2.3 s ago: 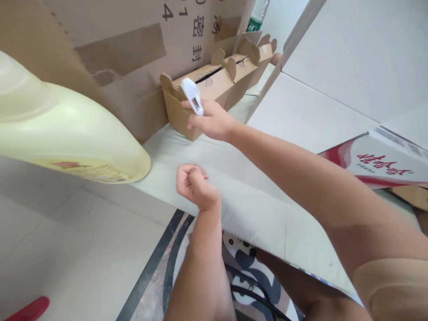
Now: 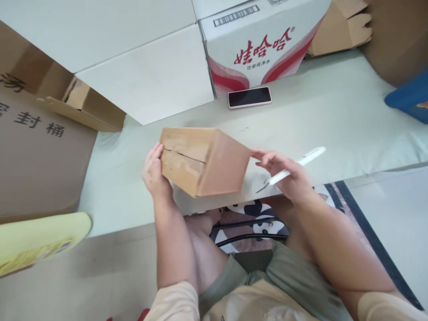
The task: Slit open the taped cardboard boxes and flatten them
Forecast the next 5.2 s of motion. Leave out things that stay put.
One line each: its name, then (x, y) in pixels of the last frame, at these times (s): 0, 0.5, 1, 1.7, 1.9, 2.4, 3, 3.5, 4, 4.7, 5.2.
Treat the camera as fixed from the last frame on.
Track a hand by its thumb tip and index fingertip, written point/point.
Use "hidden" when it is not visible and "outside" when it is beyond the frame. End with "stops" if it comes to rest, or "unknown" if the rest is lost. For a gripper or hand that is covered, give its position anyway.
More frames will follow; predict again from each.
white utility knife: (293, 169) (301, 206) (304, 208) (308, 211) (302, 213) (300, 210) (329, 177) (290, 183) (293, 200) (309, 191) (310, 192)
small taped brown cardboard box: (204, 161) (222, 160) (231, 161) (225, 158) (225, 158) (225, 158) (231, 154) (225, 145) (224, 138) (239, 140) (240, 140)
right hand: (279, 163)/(262, 170) (287, 210)/(247, 198) unknown

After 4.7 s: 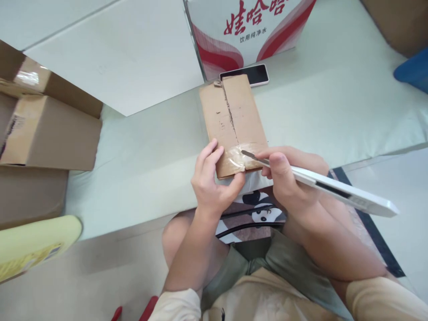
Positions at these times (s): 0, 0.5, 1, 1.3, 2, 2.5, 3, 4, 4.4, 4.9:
white utility knife: (321, 183) (321, 185) (334, 183) (335, 183) (327, 187) (326, 186) (326, 186) (324, 187) stops
right hand: (270, 154)/(255, 159) (255, 158)/(255, 170) (264, 160)/(259, 168) (267, 159)/(262, 173) (258, 163)/(262, 177) (261, 161)/(260, 174) (265, 162)/(259, 173) (267, 163)/(259, 171) (266, 165)/(259, 173) (264, 167)/(258, 173)

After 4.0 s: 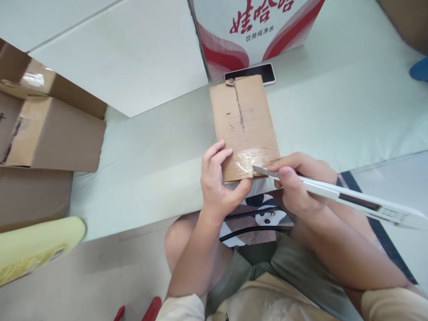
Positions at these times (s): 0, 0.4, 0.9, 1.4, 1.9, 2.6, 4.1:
white utility knife: (343, 196) (337, 197) (340, 197) (340, 197) (339, 197) (338, 197) (327, 197)

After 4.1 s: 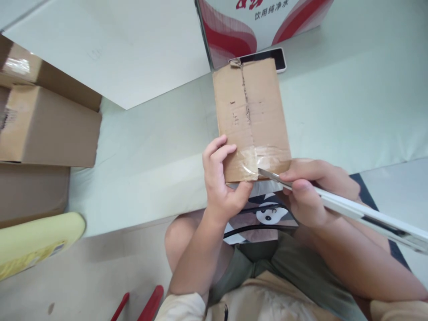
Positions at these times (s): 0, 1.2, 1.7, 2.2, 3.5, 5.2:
white utility knife: (354, 211) (393, 181) (333, 166) (334, 144) (317, 165) (278, 170)
small taped brown cardboard box: (251, 120) (256, 210) (244, 202) (258, 220) (219, 167) (214, 169)
right hand: (289, 181)/(277, 183) (328, 168)/(322, 151) (297, 158)/(318, 144) (302, 137)/(328, 132) (290, 151)/(302, 141) (261, 170)/(269, 144)

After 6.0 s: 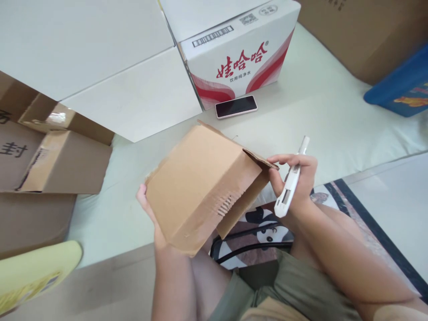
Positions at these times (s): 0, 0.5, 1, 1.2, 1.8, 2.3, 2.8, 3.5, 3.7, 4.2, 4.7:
white utility knife: (291, 183) (273, 190) (266, 195) (269, 192) (267, 189) (268, 189) (267, 189) (262, 188) (265, 187) (290, 175) (304, 175)
small taped brown cardboard box: (204, 187) (202, 182) (203, 180) (205, 180) (204, 179) (206, 180) (206, 180) (218, 169) (220, 167) (211, 173) (215, 191)
left hand: (147, 183)/(164, 183) (144, 181)/(163, 176) (147, 180)/(164, 171) (147, 180)/(163, 170) (151, 182)/(163, 172) (151, 182)/(165, 171) (152, 181)/(166, 170) (172, 178)/(185, 169) (175, 177)/(184, 167) (161, 179)/(173, 168) (156, 186)/(173, 177)
right hand: (269, 171)/(286, 168) (257, 176)/(265, 175) (251, 182)/(255, 178) (253, 180)/(258, 175) (252, 178)/(256, 172) (253, 178)/(258, 173) (252, 178)/(256, 174) (250, 178)/(255, 174) (252, 176)/(257, 172) (270, 164)/(286, 158) (281, 160)/(287, 155)

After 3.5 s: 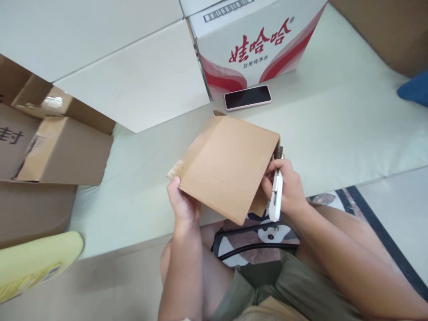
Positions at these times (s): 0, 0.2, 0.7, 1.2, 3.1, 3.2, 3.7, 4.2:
white utility knife: (276, 190) (279, 189) (312, 178) (331, 179) (313, 182) (314, 181) (343, 181) (363, 181)
small taped brown cardboard box: (227, 166) (230, 164) (219, 170) (225, 191) (246, 232) (246, 233) (263, 229) (274, 225)
left hand: (176, 175)/(191, 164) (180, 173)/(190, 162) (165, 175)/(177, 162) (159, 183)/(177, 173) (191, 188)/(199, 187) (192, 187)/(199, 188) (204, 195)/(208, 188) (213, 194)/(215, 187)
right hand: (263, 177)/(269, 173) (265, 175)/(271, 172) (288, 164)/(309, 158) (304, 160)/(309, 155) (284, 171)/(295, 160) (283, 165)/(294, 161) (308, 157)/(326, 155) (323, 158)/(343, 156)

